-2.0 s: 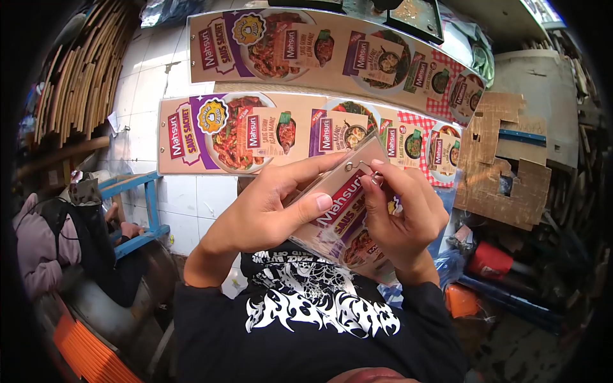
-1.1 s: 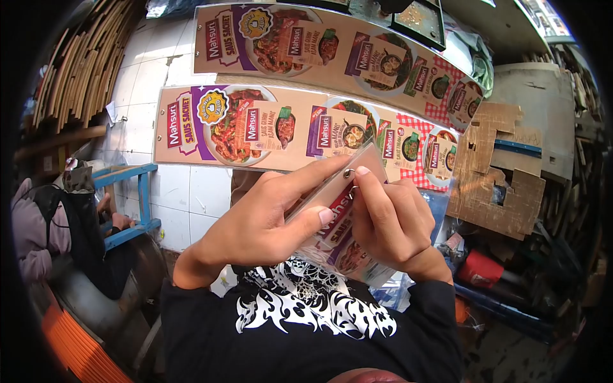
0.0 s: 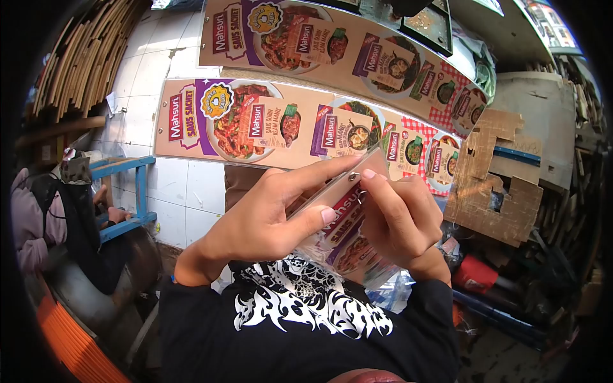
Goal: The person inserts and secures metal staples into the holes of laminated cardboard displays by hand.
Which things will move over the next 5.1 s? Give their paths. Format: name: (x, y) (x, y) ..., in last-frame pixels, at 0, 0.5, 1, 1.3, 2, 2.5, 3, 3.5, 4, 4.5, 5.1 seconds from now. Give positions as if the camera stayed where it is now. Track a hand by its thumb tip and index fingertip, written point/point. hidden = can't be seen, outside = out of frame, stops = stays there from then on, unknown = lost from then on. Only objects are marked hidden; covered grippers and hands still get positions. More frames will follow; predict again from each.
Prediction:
laminated Mahsuri cardboard display strip: (351, 247) (352, 241) (350, 239) (353, 241) (354, 242) (359, 176) (358, 184) (359, 188) (351, 188) (328, 202) (354, 62)
small bent metal pin: (360, 192) (366, 184) (364, 186) (375, 187) (356, 189) (327, 193) (316, 209) (314, 216) (347, 224) hidden hidden
left hand: (328, 211)/(356, 154) (329, 211)/(348, 171) unknown
right hand: (375, 191)/(371, 173) (368, 185)/(374, 169) (364, 182)/(370, 169) (373, 180)/(382, 170) (372, 186)/(365, 172) (325, 191)/(331, 178) (312, 209)/(318, 194) (314, 213)/(319, 202) (328, 207)/(339, 198) (480, 205)/(484, 200) (503, 141)/(501, 136)

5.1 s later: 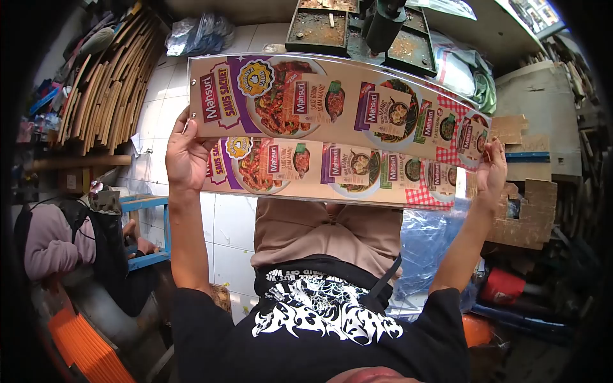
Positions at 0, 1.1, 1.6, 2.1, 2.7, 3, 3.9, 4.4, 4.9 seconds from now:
laminated Mahsuri cardboard display strip: (318, 167) (318, 167) (318, 167) (318, 167) (318, 167) (321, 166) (320, 168) (332, 177) (367, 231)
left hand: (187, 121)/(197, 105) (257, 120)/(256, 100) (300, 159)/(300, 151) (289, 161)/(289, 154) (176, 158)/(175, 150) (185, 162)/(184, 158) (188, 163)/(184, 157) (169, 166)/(176, 151) (303, 178)/(316, 159)
right hand: (497, 144)/(495, 140) (546, 315)/(539, 316) outside outside (477, 182)/(481, 179) (469, 188)/(468, 186) (479, 187)/(477, 184) (497, 209)/(497, 203) (473, 201)/(476, 192)

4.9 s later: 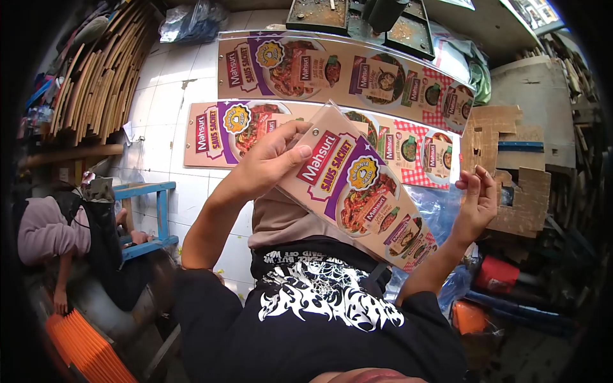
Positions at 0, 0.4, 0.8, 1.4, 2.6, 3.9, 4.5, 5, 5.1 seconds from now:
laminated Mahsuri cardboard display strip: (370, 205) (351, 184) (334, 168) (330, 167) (346, 197) (346, 198) (365, 170) stops
small bent metal pin: hidden (357, 142) (343, 132) (339, 139) (346, 152) (346, 152) (325, 183) stops
left hand: (309, 146)/(320, 130) (326, 142)/(337, 130) (320, 143)/(331, 123) (316, 152)/(329, 130) (324, 172)/(331, 161) (321, 182)/(327, 146) (311, 192)/(316, 171) (313, 200)/(314, 168) (313, 198)/(314, 168)
right hand: (474, 178)/(475, 169) (354, 148)/(360, 133) (340, 137)/(343, 125) (342, 140)/(338, 125) (347, 155)/(347, 143) (346, 157)/(344, 144) (328, 184)/(328, 169) stops

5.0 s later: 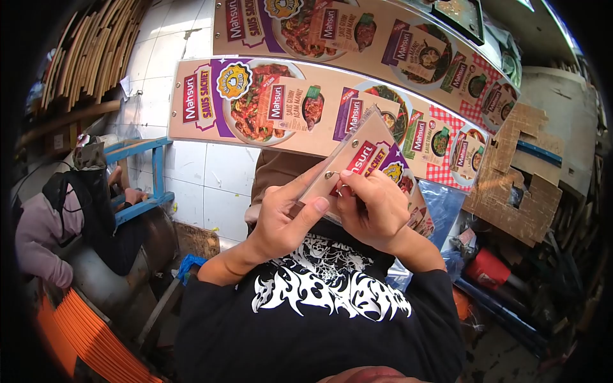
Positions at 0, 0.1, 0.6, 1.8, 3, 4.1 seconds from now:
small bent metal pin: (340, 184) (340, 184) (337, 188) (329, 190) (338, 189) (336, 191)
left hand: (324, 203)/(329, 158) (324, 200)/(328, 158) (322, 200)/(325, 156) (316, 201)/(318, 159) (320, 208)/(317, 171) (319, 214)/(319, 165)

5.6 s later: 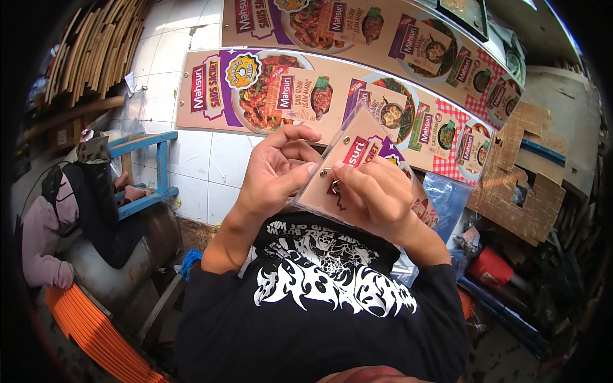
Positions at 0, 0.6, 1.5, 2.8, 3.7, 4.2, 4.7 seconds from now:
laminated Mahsuri cardboard display strip: (383, 161) (371, 166) (373, 217) (340, 293) stops
small bent metal pin: (334, 183) (341, 186) (453, 160) (338, 245) stops
left hand: (312, 166)/(313, 134) (274, 155)/(281, 151) (316, 220)/(328, 206) (310, 246)/(325, 218) (317, 247)/(320, 221) (319, 247)/(320, 222) (309, 248)/(324, 226)
right hand: (343, 182)/(339, 164) (339, 183)/(340, 172) (436, 164)/(439, 151) (338, 240)/(337, 233) (331, 243)/(333, 238) stops

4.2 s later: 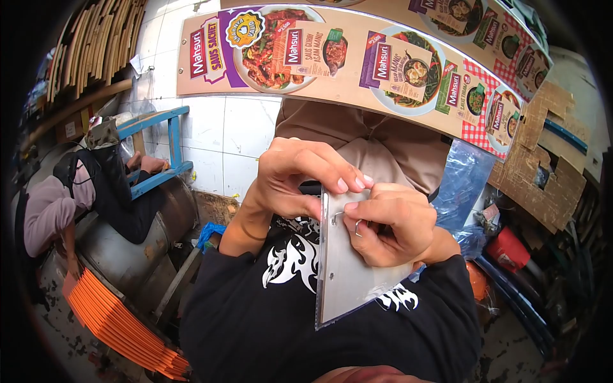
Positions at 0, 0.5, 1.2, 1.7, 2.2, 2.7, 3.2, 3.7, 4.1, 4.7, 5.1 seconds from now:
laminated Mahsuri cardboard display strip: (357, 275) (358, 273) (382, 207) (404, 176) (394, 180) (409, 109) outside outside outside stops
left hand: (334, 220)/(335, 190) (322, 222)/(340, 194) (296, 156)/(295, 149) (291, 141)/(291, 141) (289, 139)/(289, 140) (207, 71)/(211, 68) outside outside outside (182, 48)/(175, 43) (174, 52)/(168, 46)
right hand: (347, 217)/(349, 211) (350, 216)/(352, 210) (494, 162)/(488, 158) (522, 208)/(520, 204) (513, 236)/(511, 232) (569, 198)/(568, 188) unknown

